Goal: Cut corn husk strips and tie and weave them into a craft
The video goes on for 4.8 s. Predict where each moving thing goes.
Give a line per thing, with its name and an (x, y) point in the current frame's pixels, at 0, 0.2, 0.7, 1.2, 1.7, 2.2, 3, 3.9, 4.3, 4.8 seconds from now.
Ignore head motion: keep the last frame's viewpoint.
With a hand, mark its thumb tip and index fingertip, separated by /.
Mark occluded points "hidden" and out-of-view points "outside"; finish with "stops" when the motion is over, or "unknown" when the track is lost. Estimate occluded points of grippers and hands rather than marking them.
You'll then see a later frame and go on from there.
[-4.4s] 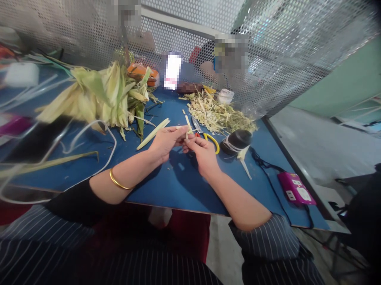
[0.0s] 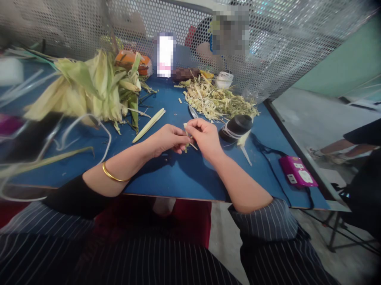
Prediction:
small woven corn husk piece: (188, 139) (187, 133) (187, 134) (184, 117) (183, 121) (181, 121) (180, 122) (188, 127) (187, 127) (186, 131)
left hand: (194, 140)/(187, 146) (192, 127)/(188, 138) (194, 133)/(190, 139) (188, 122)/(190, 116) (186, 123)/(188, 123) (185, 122)/(186, 117) (186, 123)/(184, 124) (187, 119)/(188, 122) (189, 125)/(189, 129) (191, 133)/(188, 135)
right hand: (187, 126)/(188, 128) (194, 118)/(192, 120) (191, 122)/(192, 127) (181, 128)/(181, 136) (182, 134)/(182, 140) (181, 131)/(184, 141) (188, 128)/(188, 134) (192, 120)/(195, 124) (191, 121)/(191, 125) (190, 123)/(191, 127)

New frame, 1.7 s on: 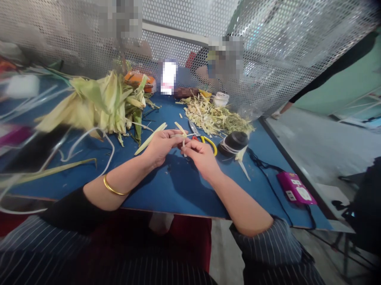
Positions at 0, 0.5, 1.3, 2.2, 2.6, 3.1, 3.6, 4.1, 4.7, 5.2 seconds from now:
small woven corn husk piece: (184, 137) (182, 137) (182, 137) (189, 142) (187, 142) (187, 146) (188, 147) (188, 151) (187, 146) (184, 137)
left hand: (188, 139)/(189, 139) (186, 138)/(187, 133) (187, 139)/(185, 139) (188, 135)/(188, 137) (189, 141)/(190, 144) (192, 148)/(189, 149) (191, 150)/(189, 153) (192, 153)/(186, 160) (193, 145)/(186, 152) (188, 138)/(188, 140)
right hand: (183, 149)/(183, 154) (182, 146)/(185, 155) (188, 143)/(189, 149) (193, 136)/(195, 139) (192, 137)/(192, 140) (191, 139)/(191, 142) (191, 139)/(191, 140) (188, 142)/(188, 145) (190, 138)/(192, 142) (202, 132)/(202, 133)

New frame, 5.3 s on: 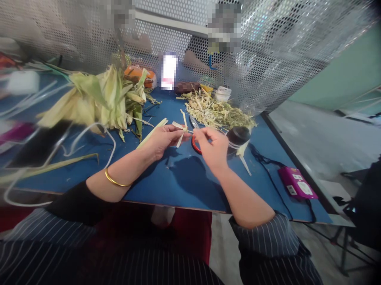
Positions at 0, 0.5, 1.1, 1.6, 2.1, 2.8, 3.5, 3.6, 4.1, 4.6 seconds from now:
small woven corn husk piece: (185, 130) (185, 132) (183, 130) (183, 135) (189, 141) (188, 138) (189, 142) (189, 142) (188, 141) (190, 136)
left hand: (188, 132)/(188, 132) (188, 134)/(187, 131) (184, 127)/(187, 129) (188, 134)/(186, 134) (192, 142)/(190, 144) (189, 133)/(187, 137) (193, 138)/(191, 141) (193, 140)/(192, 142) (192, 138)/(189, 143) (181, 134)/(187, 134)
right hand: (196, 131)/(194, 137) (183, 142)/(185, 150) (196, 130)/(195, 128) (190, 138)/(187, 143) (189, 135)/(192, 138) (194, 130)/(195, 134) (193, 133)/(193, 135) (192, 133)/(193, 135) (192, 132)/(191, 136) (198, 129)/(197, 130)

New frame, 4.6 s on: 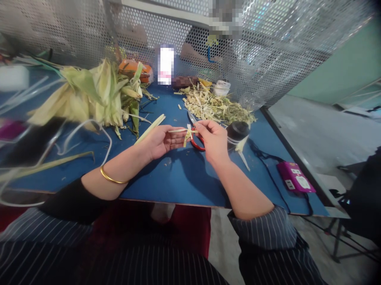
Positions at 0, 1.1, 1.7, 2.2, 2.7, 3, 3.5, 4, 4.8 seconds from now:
small woven corn husk piece: (188, 132) (186, 128) (188, 129) (188, 129) (187, 126) (185, 122) (183, 122) (187, 126) (193, 136)
left hand: (179, 130)/(186, 130) (189, 127)/(186, 134) (188, 130)/(187, 135) (188, 130)/(184, 137) (187, 127)/(189, 127) (188, 128)/(187, 125) (186, 126)/(185, 127) (187, 126)/(184, 126) (191, 137)/(189, 137)
right hand: (197, 124)/(195, 125) (187, 134)/(184, 129) (187, 131)/(188, 130) (186, 132)/(188, 130) (189, 130)/(195, 121) (191, 128)/(193, 123) (188, 134)/(187, 139) (192, 126)/(190, 130) (191, 127)/(192, 132)

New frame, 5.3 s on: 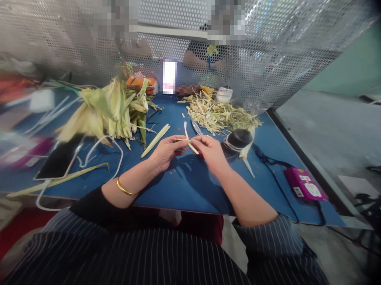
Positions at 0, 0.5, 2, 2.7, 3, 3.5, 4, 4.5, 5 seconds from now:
small woven corn husk piece: (189, 141) (188, 138) (179, 143) stops
pale yellow corn husk leaf: (247, 148) (247, 148) (266, 126) (277, 111) (192, 138) (188, 142) (186, 141) (190, 137) (190, 128)
left hand: (190, 141)/(188, 140) (188, 142)/(189, 136) (178, 133)/(173, 123) (186, 137)/(187, 133) (197, 146)/(195, 143) (189, 144)/(188, 144) (188, 143)/(185, 144) (196, 150)/(195, 146) (190, 144)/(187, 145)
right hand: (192, 140)/(191, 143) (199, 135)/(199, 131) (269, 136)/(263, 133) (268, 124)/(270, 122) (203, 141)/(203, 142) (192, 148)/(194, 144) (184, 156)/(189, 153) (194, 144)/(196, 149) (189, 150)/(194, 154)

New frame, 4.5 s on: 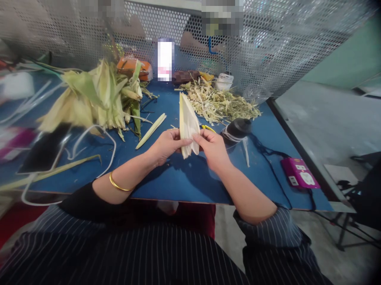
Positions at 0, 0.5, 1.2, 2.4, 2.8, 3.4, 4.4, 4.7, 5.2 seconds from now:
pale yellow corn husk leaf: (188, 127) (188, 117) (185, 110) (216, 125) (267, 132) (248, 136) stops
whitish corn husk strip: hidden hidden (196, 126) (206, 124) (270, 113) (169, 115) (177, 124) (181, 123) (193, 120)
left hand: (194, 140)/(193, 136) (188, 134)/(185, 135) (181, 124)/(178, 130) (197, 141)/(200, 147) (190, 138)/(193, 140) (188, 125)/(189, 126) (167, 119)/(166, 119) stops
right hand: (192, 134)/(194, 139) (187, 140)/(192, 144) (200, 138)/(201, 143) (215, 128)/(212, 129) (275, 129)/(282, 135) (184, 125)/(185, 140) (195, 124)/(196, 125) (203, 120)/(204, 126) (225, 109)/(224, 122)

